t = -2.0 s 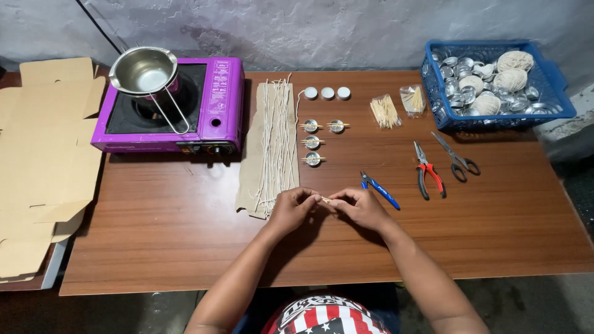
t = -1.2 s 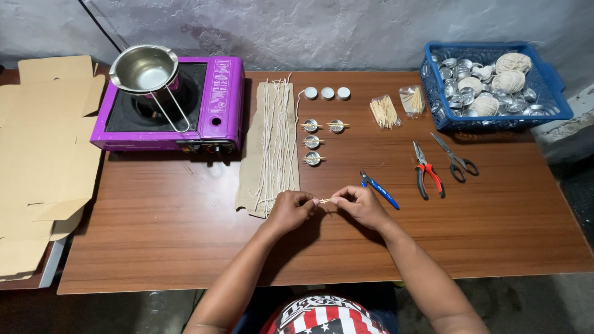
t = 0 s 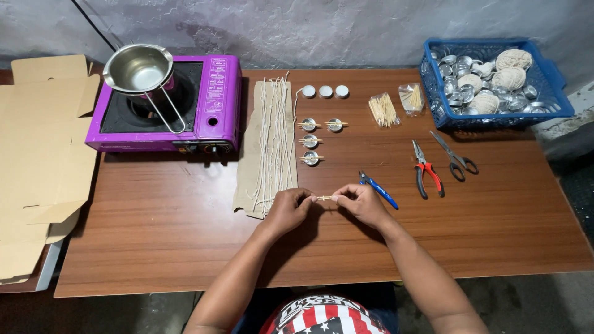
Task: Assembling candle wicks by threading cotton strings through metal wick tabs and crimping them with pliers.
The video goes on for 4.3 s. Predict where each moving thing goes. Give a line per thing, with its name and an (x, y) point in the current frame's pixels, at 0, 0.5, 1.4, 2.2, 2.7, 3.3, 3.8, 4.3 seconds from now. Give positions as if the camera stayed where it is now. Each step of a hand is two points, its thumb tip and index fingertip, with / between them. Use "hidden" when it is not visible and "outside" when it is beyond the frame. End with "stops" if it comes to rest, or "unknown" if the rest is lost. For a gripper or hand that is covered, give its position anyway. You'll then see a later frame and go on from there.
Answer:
toothpick holder with wick: (323, 198) (323, 196) (313, 193) stops
aluminium tealight cup: hidden hidden hidden hidden (462, 89) (423, 99) (338, 140) (337, 139)
left hand: (314, 198)/(316, 198) (313, 198)/(317, 194) (303, 196)/(306, 192) stops
right hand: (335, 198)/(332, 195) (335, 197)/(333, 195) (418, 128)/(421, 122) (460, 101)/(460, 105) (470, 94)/(457, 95) (420, 105)/(423, 101) (334, 150)/(341, 130) (331, 152)/(341, 131)

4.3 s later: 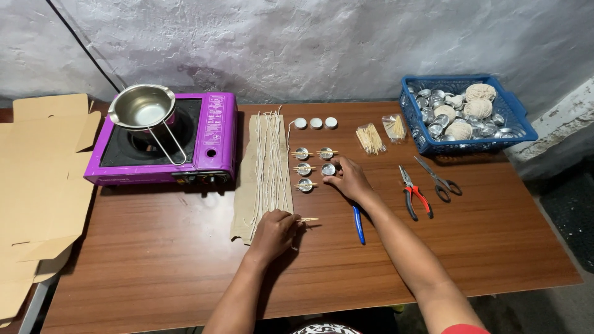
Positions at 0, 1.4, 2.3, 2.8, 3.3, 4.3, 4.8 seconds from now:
toothpick holder with wick: (307, 219) (329, 169) stops
left hand: (300, 224)/(299, 219) (298, 220)/(298, 213) (296, 220)/(295, 213) (296, 220)/(295, 213) (283, 212)/(285, 205) (269, 228)/(266, 226) (273, 213)/(275, 207)
right hand: (324, 182)/(332, 162) (338, 169)/(337, 167) (336, 180)/(338, 163) (325, 178)/(331, 163) (329, 179)/(334, 162) (426, 187)/(425, 183) (418, 187)/(418, 182)

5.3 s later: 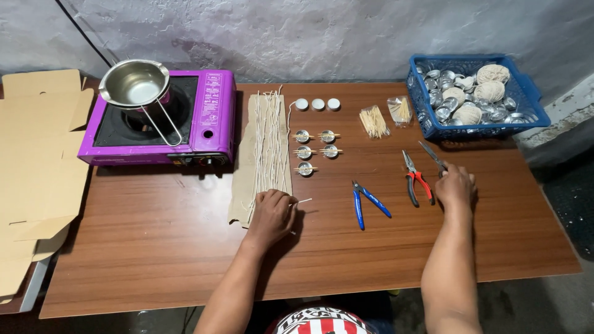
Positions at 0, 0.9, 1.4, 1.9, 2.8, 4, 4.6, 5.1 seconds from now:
black-handled scissors: (440, 164) (451, 171) (452, 169) (458, 160) (332, 213) (311, 228) stops
right hand: (446, 174)/(443, 165) (454, 186)/(456, 175) (452, 187)/(454, 176) (446, 170)/(463, 160) (338, 226)/(330, 217) (313, 239)/(309, 231) (313, 239)/(310, 234) (313, 241)/(313, 238)

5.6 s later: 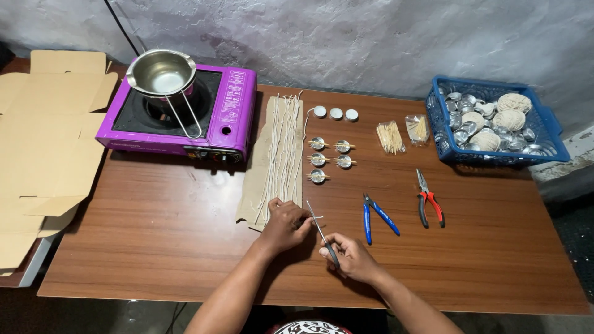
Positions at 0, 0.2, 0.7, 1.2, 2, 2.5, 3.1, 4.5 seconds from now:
black-handled scissors: (324, 240) (324, 241) (362, 220) (457, 191) (454, 190) (455, 190) (460, 193) (460, 193)
long cotton string: (309, 218) (309, 218) (285, 199) hidden hidden hidden hidden hidden
left hand: (312, 221)/(308, 222) (311, 222)/(308, 222) (287, 200)/(285, 201) (287, 202)/(286, 200) (310, 212)/(308, 211) (311, 212)/(311, 210) (286, 192)/(284, 192) (285, 195)/(284, 194)
right hand: (321, 251)/(323, 250) (321, 252)/(323, 251) (358, 234)/(357, 211) (455, 203)/(458, 191) (458, 207)/(456, 198) (459, 203)/(457, 195) (399, 163)/(400, 158) (392, 152)/(392, 155)

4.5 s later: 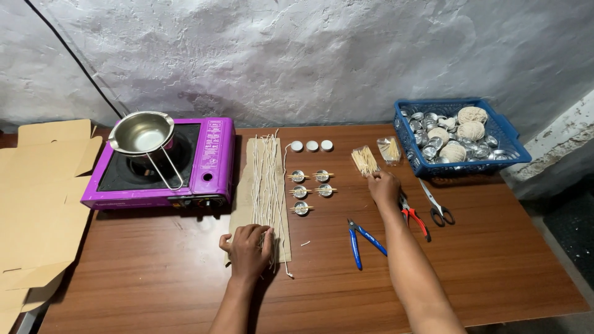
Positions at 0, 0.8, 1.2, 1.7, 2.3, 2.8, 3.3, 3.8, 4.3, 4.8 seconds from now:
blue-handled wire cutters: (358, 236) (358, 236) (358, 236) (358, 236) (355, 242) (377, 248) (384, 233) stops
short cotton wick piece: (305, 243) (305, 243) (305, 243) (305, 243) (312, 236) (310, 232) (312, 242) (307, 244) stops
pair of wooden toothpicks: hidden (376, 176) (376, 176) (341, 206) hidden hidden (314, 240) stops
left hand: (270, 231)/(269, 231) (270, 232)/(269, 232) (270, 232)/(269, 231) (287, 240)/(290, 233) (306, 241)/(308, 237) (307, 241)/(307, 239) (311, 244)/(314, 239) (304, 245)/(309, 238) (306, 247)/(310, 242) (309, 253)/(311, 249)
right hand: (369, 175)/(369, 178) (379, 178)/(376, 180) (385, 183)/(382, 191) (354, 214)/(351, 212) (344, 245)/(346, 224) (371, 225)/(376, 213) (319, 238)/(316, 237) (320, 234)/(317, 236) (314, 238)/(313, 241) (313, 237)/(312, 241)

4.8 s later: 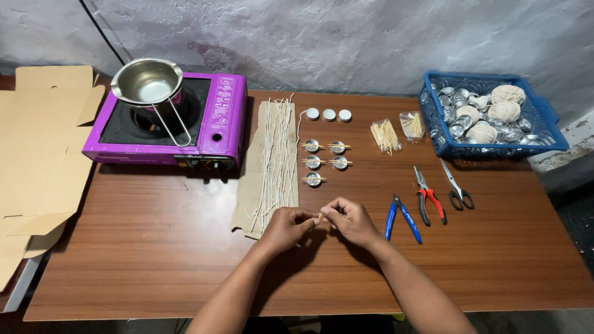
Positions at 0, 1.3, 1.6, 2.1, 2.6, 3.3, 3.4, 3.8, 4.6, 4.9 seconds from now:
blue-handled wire cutters: (399, 212) (389, 228) (388, 226) (387, 229) (399, 209) stops
pair of wooden toothpicks: (321, 216) (315, 210) (319, 206) (314, 200) (318, 202) (321, 206) (320, 207) (321, 207) (323, 228) (321, 227)
left hand: (317, 226)/(320, 221) (311, 214)/(313, 211) (315, 210)/(316, 208) (311, 203)/(312, 200) (317, 208)/(318, 207) (316, 209)/(320, 208) (316, 210)/(320, 208) (315, 210)/(317, 208) (316, 228)/(314, 229) (317, 232)/(312, 235)
right hand: (323, 210)/(321, 214) (375, 189)/(377, 187) (378, 192)/(380, 183) (369, 191)/(371, 191) (328, 210)/(325, 205) (322, 217)/(321, 215) (320, 216)/(318, 214) (320, 214)/(318, 214) (322, 219)/(321, 222) (323, 223)/(323, 225)

